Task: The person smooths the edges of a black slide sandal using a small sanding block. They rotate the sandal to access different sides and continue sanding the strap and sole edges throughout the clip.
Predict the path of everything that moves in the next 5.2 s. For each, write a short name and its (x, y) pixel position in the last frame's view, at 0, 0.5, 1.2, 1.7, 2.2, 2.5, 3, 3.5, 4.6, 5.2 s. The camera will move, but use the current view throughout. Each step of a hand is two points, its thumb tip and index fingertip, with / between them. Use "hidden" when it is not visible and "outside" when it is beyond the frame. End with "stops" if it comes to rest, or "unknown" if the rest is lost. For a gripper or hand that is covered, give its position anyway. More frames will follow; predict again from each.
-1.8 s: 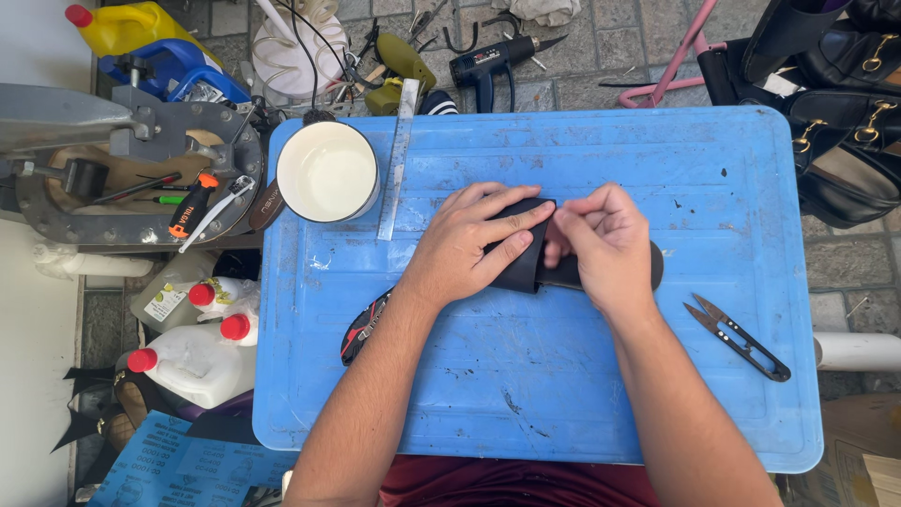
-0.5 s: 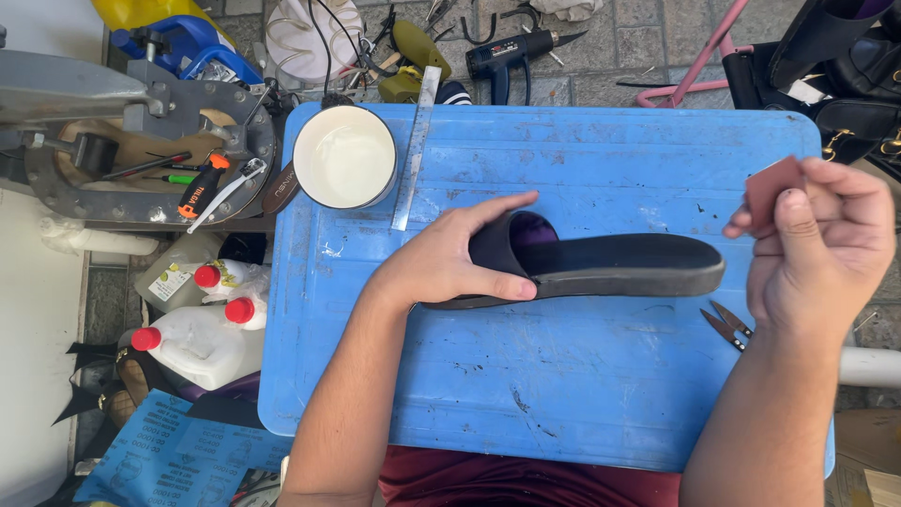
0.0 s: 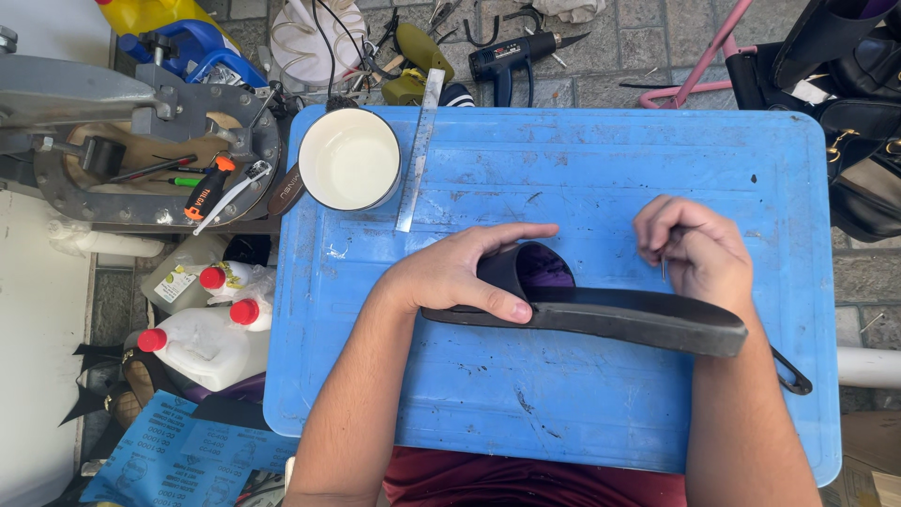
black slide sandal: (574, 303) (583, 342) (594, 359) (596, 317) (570, 255) (564, 253) (566, 253) (564, 259) (563, 200) (527, 228)
small reddish-brown sanding block: (664, 268) (618, 272) (624, 276) (659, 241) (691, 210) (603, 241) (595, 218) (584, 227) (611, 229) (626, 216)
left hand: (523, 322)/(555, 233) (531, 353)/(567, 234) (540, 373)/(590, 252) (543, 360)/(584, 208) (554, 313)/(572, 200) (557, 285)/(569, 208) (563, 310)/(567, 187) (543, 314)/(570, 203) (535, 245)/(550, 180) (569, 293)/(528, 182)
right hand: (673, 250)/(665, 249) (576, 293)/(575, 280) (586, 300)/(582, 287) (646, 224)/(643, 224) (667, 213)/(690, 192) (595, 249)/(608, 218) (590, 227)/(607, 224) (596, 236)/(609, 232) (616, 239)/(625, 222) (637, 221)/(643, 209)

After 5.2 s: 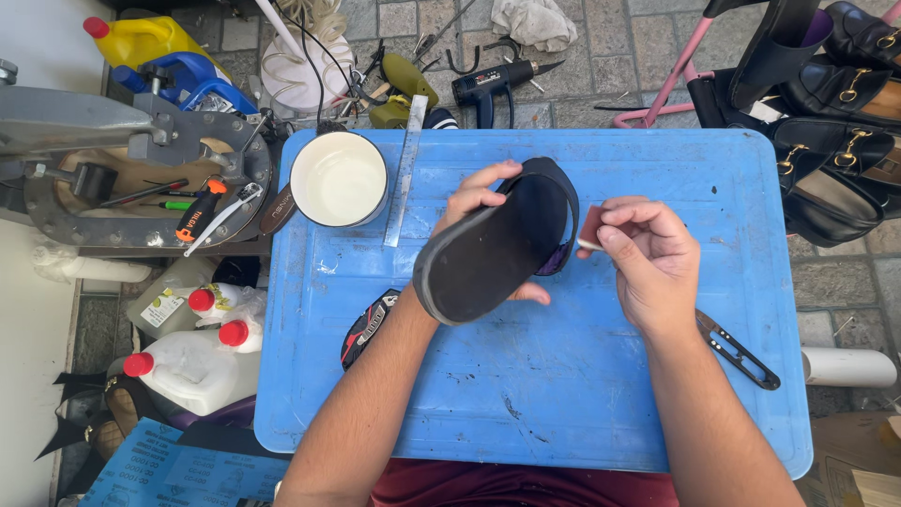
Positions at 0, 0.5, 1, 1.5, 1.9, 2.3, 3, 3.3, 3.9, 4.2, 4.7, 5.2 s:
black slide sandal: (504, 239) (511, 246) (516, 249) (512, 252) (515, 251) (516, 248) (519, 249) (509, 239) (515, 246) (524, 262) (528, 267) (551, 274)
small reddish-brown sanding block: (595, 228) (602, 255) (602, 261) (603, 259) (603, 257) (601, 253) (614, 222) (665, 237) (610, 292) (626, 276) (623, 259) (622, 236)
left hand: (546, 301)/(503, 197) (566, 288)/(515, 206) (567, 289)/(520, 213) (563, 288)/(519, 214) (566, 287)/(522, 215) (565, 284)/(521, 212) (571, 291)/(527, 216) (561, 284)/(505, 201) (564, 292)/(516, 209) (566, 308)/(543, 225) (565, 311)/(549, 232) (567, 319)/(579, 261)
right hand: (605, 232)/(610, 221) (595, 256)/(621, 222) (594, 257)/(623, 231) (592, 253)/(623, 228) (592, 252)/(625, 228) (595, 254)/(627, 232) (606, 219)/(642, 203) (673, 222)/(700, 206) (606, 288)/(573, 255) (617, 277)/(606, 235) (616, 261)/(624, 236) (613, 235)/(619, 229)

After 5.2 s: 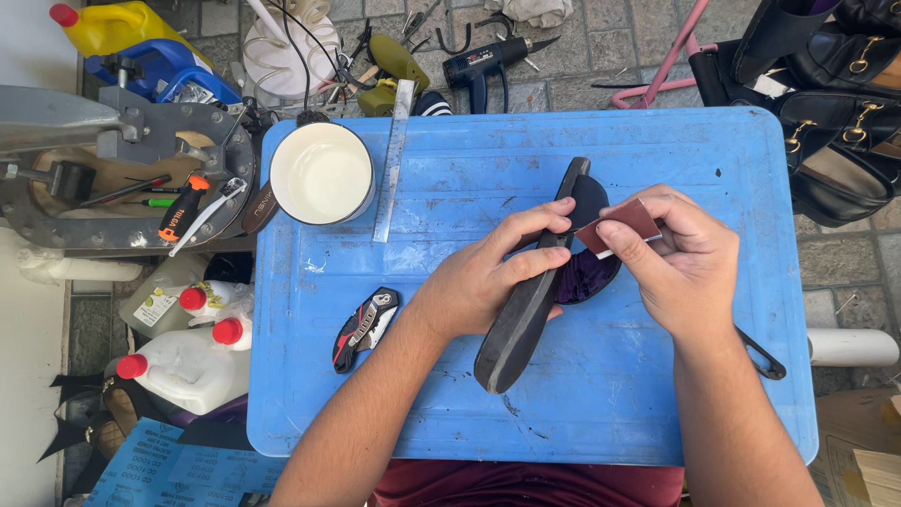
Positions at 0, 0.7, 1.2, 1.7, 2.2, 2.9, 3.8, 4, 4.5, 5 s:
black slide sandal: (543, 270) (544, 271) (541, 270) (535, 262) (530, 259) (520, 257) (517, 244) (507, 236) (514, 239) (522, 245)
small reddish-brown sanding block: (618, 228) (624, 227) (612, 223) (620, 229) (615, 229) (608, 214) (583, 274) (634, 270) (625, 292) (631, 282)
left hand: (562, 316)/(573, 258) (559, 311)/(572, 256) (560, 313)/(571, 252) (557, 307)/(560, 241) (557, 302)/(554, 234) (553, 299)/(543, 222) (557, 309)/(520, 203) (553, 303)/(503, 191) (559, 303)/(511, 199) (562, 314)/(527, 205)
right hand: (609, 228)/(615, 222) (612, 225)/(618, 226) (601, 221)/(611, 221) (607, 227)/(615, 227) (609, 223)/(620, 227) (612, 213)/(621, 202) (585, 274)/(602, 271) (642, 266)/(651, 265) (608, 288)/(613, 266) (618, 278)/(627, 237)

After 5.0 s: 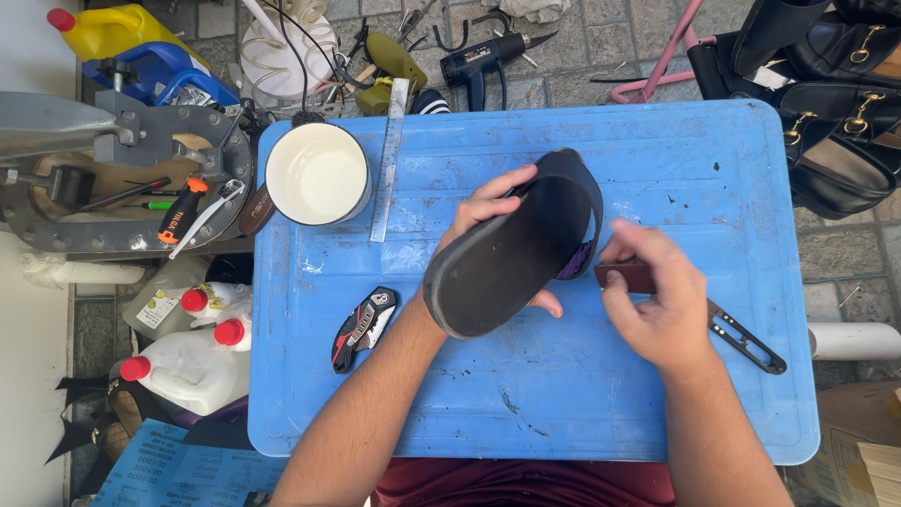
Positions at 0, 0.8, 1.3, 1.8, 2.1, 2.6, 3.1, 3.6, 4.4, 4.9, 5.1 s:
small reddish-brown sanding block: (626, 277) (617, 256) (613, 243) (591, 254) (594, 248) (595, 244) (609, 239) (593, 253) (603, 239) (595, 253) (608, 232)
left hand: (558, 311)/(519, 202) (571, 287)/(515, 199) (573, 280)/(516, 195) (573, 280)/(516, 191) (574, 278)/(512, 188) (573, 277)/(507, 186) (576, 276)/(514, 186) stops
right hand: (613, 274)/(621, 232) (604, 262)/(618, 228) (589, 240)/(608, 219) (582, 248)/(618, 235) (586, 242)/(623, 232) (587, 239)/(623, 230) (590, 233)/(626, 226) (580, 243)/(614, 233) (590, 235)/(628, 226) (581, 244)/(615, 237) (597, 224)/(634, 222)

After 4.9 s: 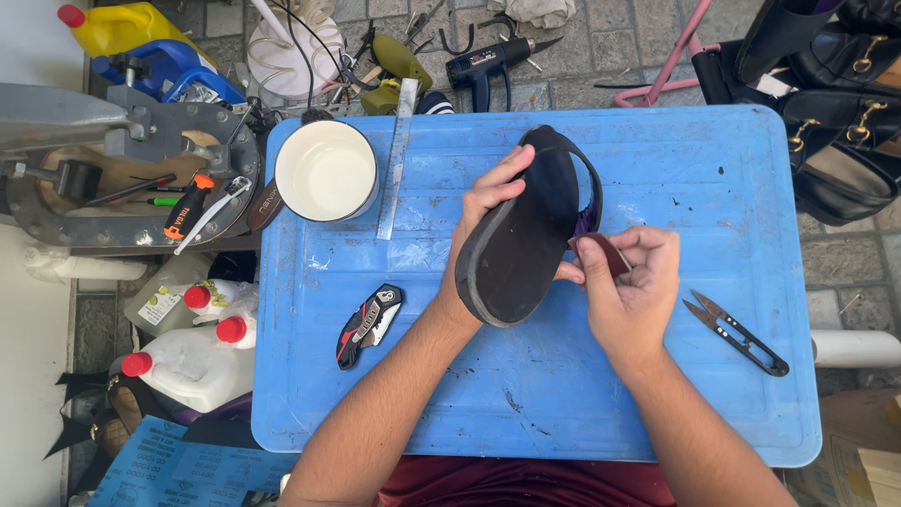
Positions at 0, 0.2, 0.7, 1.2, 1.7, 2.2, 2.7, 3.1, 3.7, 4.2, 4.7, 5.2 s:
black slide sandal: (525, 227) (527, 229) (529, 228) (525, 228) (531, 231) (528, 230) (525, 230) (529, 231) (524, 199) (537, 212) (542, 218) (535, 209)
small reddish-brown sanding block: (601, 253) (615, 233) (606, 238) (593, 248) (616, 232) (611, 237) (659, 229) (618, 245) (655, 235) (626, 237) (606, 247) (582, 244)
left hand: (584, 276)/(523, 187) (588, 276)/(519, 187) (590, 277)/(521, 187) (587, 283)/(521, 189) (588, 285)/(527, 191) (584, 288)/(529, 190) (583, 283)/(527, 189) (584, 286)/(534, 189) (527, 226)/(521, 191) (538, 241)/(523, 205) (549, 255)/(534, 210) (537, 233)/(517, 199)
right hand: (587, 244)/(622, 238) (604, 225)/(641, 223) (596, 230)/(633, 229) (586, 239)/(623, 237) (603, 227)/(643, 227) (601, 231)/(641, 229) (651, 215)/(694, 220) (613, 240)/(647, 226) (657, 233)/(684, 223) (614, 240)/(650, 225) (587, 243)/(618, 235) (575, 245)/(604, 241)

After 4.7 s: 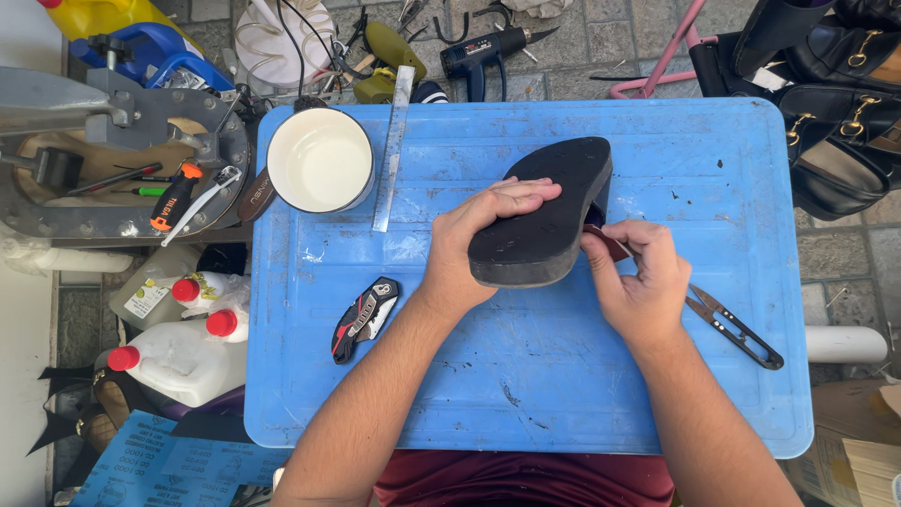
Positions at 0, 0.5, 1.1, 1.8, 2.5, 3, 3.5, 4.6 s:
black slide sandal: (546, 211) (539, 202) (537, 200) (522, 193) (517, 192) (534, 213) stops
small reddish-brown sanding block: (608, 242) (584, 238) (609, 226) (559, 242) (584, 227) (619, 229) (609, 232) (605, 239)
left hand: (553, 250)/(538, 203) (540, 227)/(521, 192) (536, 223)/(520, 192) (532, 210)/(509, 192) (527, 208)/(507, 191) (532, 257)/(534, 208) (538, 260)/(549, 207) (536, 261)/(549, 208)
right hand: (588, 237)/(620, 230) (576, 240)/(606, 236) (596, 222)/(630, 223) (554, 236)/(583, 230) (575, 224)/(606, 223) (607, 228)/(639, 217) (592, 224)/(610, 217) (587, 234)/(603, 229)

